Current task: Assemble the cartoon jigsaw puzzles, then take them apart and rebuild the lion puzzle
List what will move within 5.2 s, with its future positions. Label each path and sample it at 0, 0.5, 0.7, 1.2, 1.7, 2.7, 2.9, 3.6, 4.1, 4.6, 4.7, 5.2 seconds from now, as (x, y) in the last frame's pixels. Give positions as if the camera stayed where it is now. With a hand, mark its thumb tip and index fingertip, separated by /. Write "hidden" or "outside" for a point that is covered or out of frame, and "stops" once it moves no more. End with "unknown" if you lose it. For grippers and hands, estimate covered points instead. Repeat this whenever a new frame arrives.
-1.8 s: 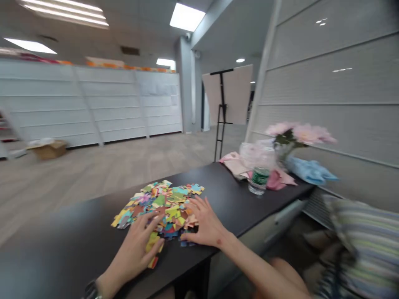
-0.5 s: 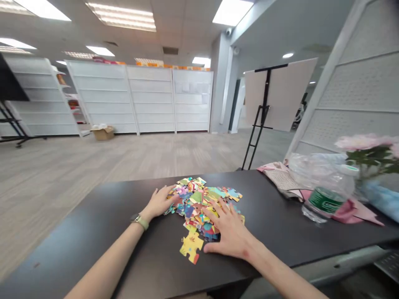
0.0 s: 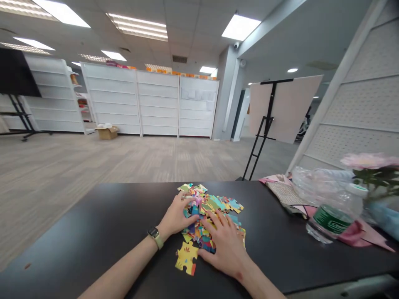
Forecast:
pile of colorful jigsaw pieces: (209, 216) (206, 219) (199, 221) (200, 223) (199, 223) (200, 227) (200, 229) (199, 229) (198, 225) (203, 225) (203, 227) (212, 228)
left hand: (197, 216)/(198, 200) (218, 202)/(220, 197) (230, 209)/(230, 204) (205, 190)/(199, 177) (195, 198)/(196, 191) (194, 293)/(195, 221) (208, 283)/(198, 219) (203, 252)/(203, 214) (185, 207)/(183, 198) (197, 217)/(198, 208) (200, 215)/(201, 207) (207, 211)/(207, 205)
right hand: (201, 252)/(199, 221) (209, 240)/(206, 225) (224, 247)/(217, 228) (222, 268)/(217, 223) (222, 261)/(214, 227) (216, 196)/(219, 188) (203, 200)/(206, 193) (228, 206)/(225, 199) (216, 258)/(221, 228) (218, 223)/(223, 209) (217, 226)/(222, 210) (234, 227)/(237, 211)

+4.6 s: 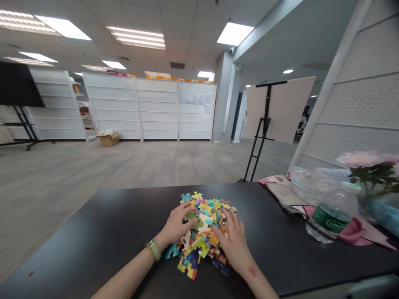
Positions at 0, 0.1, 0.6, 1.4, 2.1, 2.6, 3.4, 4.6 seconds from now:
pile of colorful jigsaw pieces: (203, 228) (203, 229) (212, 231) (213, 223) (211, 232) (218, 231) (219, 235) (209, 235)
left hand: (196, 219)/(197, 210) (199, 218)/(200, 210) (205, 214)/(206, 207) (195, 213)/(192, 193) (212, 199)/(212, 194) (210, 247)/(209, 207) (216, 236)/(207, 207) (187, 205)/(185, 196)
right hand: (217, 225)/(221, 211) (215, 228)/(220, 212) (232, 229)/(235, 213) (246, 213)/(243, 208) (216, 203)/(213, 191) (230, 196)/(227, 193) (208, 210)/(211, 206) (211, 207)/(213, 190)

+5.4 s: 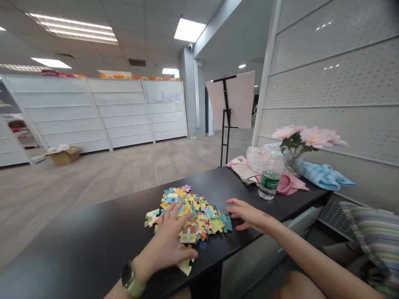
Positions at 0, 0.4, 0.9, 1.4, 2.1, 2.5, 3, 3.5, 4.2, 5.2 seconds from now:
pile of colorful jigsaw pieces: (190, 218) (182, 217) (183, 215) (189, 216) (181, 216) (181, 215) (187, 218) (184, 218) (198, 211) (208, 206)
left hand: (193, 251)/(194, 214) (192, 256)/(182, 212) (196, 235)/(185, 208) (202, 255)/(190, 219) (185, 248)/(178, 219) (168, 238)/(173, 226) (179, 201)/(179, 193) (185, 268)/(171, 217) (193, 242)/(191, 198) unknown
right hand: (226, 208)/(224, 204) (196, 212)/(198, 206) (189, 217)/(190, 206) (211, 206)/(213, 198) (181, 193)/(182, 188) (197, 183)/(193, 183) (197, 186)/(194, 191) (190, 198)/(187, 187) (210, 225)/(206, 197) (234, 192)/(230, 195)

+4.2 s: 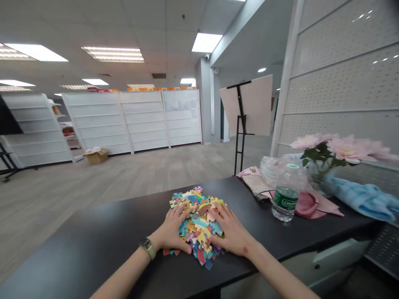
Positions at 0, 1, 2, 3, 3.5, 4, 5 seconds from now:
pile of colorful jigsaw pieces: (198, 223) (209, 219) (203, 211) (198, 208) stops
brown and green fence puzzle piece: hidden hidden hidden (149, 258) (149, 224) (150, 217) (142, 217)
brown and green fence puzzle piece: hidden hidden (174, 220) (174, 220) (167, 214) (159, 209) (152, 214)
right hand: (209, 240)/(209, 209) (240, 206)/(236, 209) (215, 242)/(211, 236) (209, 230)/(209, 225) (165, 214)/(160, 209) (158, 203)/(164, 202) (150, 207)/(157, 208)

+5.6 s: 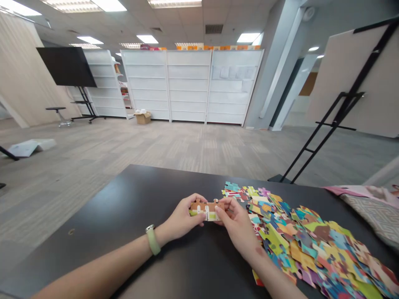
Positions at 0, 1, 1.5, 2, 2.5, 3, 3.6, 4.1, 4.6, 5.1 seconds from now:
brown and green fence puzzle piece: (198, 209) (198, 209) (198, 209) (198, 207) (200, 203) (202, 207) (198, 208) (199, 208) (196, 206) (197, 220)
brown and green fence puzzle piece: (213, 212) (212, 212) (218, 210) (217, 211) (219, 211) (218, 213) (221, 208) (218, 207) (223, 220) (223, 229)
left hand: (208, 217)/(206, 206) (206, 217)/(205, 206) (196, 192)/(205, 200) (205, 209)/(204, 198) (206, 212)/(201, 196) (206, 209)/(204, 198) (203, 209)/(203, 200) (204, 207)/(205, 194) (200, 205)/(200, 193) (203, 216)/(208, 213)
right hand: (215, 205)/(218, 205) (214, 205)/(217, 206) (219, 203)/(221, 201) (218, 203)/(220, 201) (219, 208)/(217, 199) (216, 210)/(219, 203) (221, 202)/(225, 196) (220, 202)/(229, 208) (225, 204)/(226, 205) (271, 233)/(266, 218)

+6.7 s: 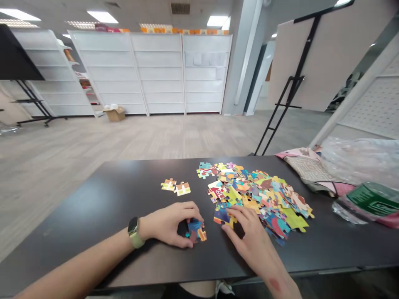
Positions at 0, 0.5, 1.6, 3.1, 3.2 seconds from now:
blue and orange puzzle piece: (196, 231) (186, 220) (211, 210) stops
dark blue and purple puzzle piece: (223, 215) (225, 224) (232, 221) (222, 221) (222, 221)
yellow puzzle piece with plant motif: hidden hidden (235, 235) (204, 236) (204, 236)
left hand: (194, 249)/(205, 225) (194, 233)/(195, 216) (220, 269)/(230, 247) (206, 256)/(204, 243) (206, 254)/(208, 241)
right hand: (227, 223)/(225, 213) (230, 225)/(225, 219) (248, 231)/(231, 214) (237, 257)/(229, 240) (239, 260)/(229, 245)

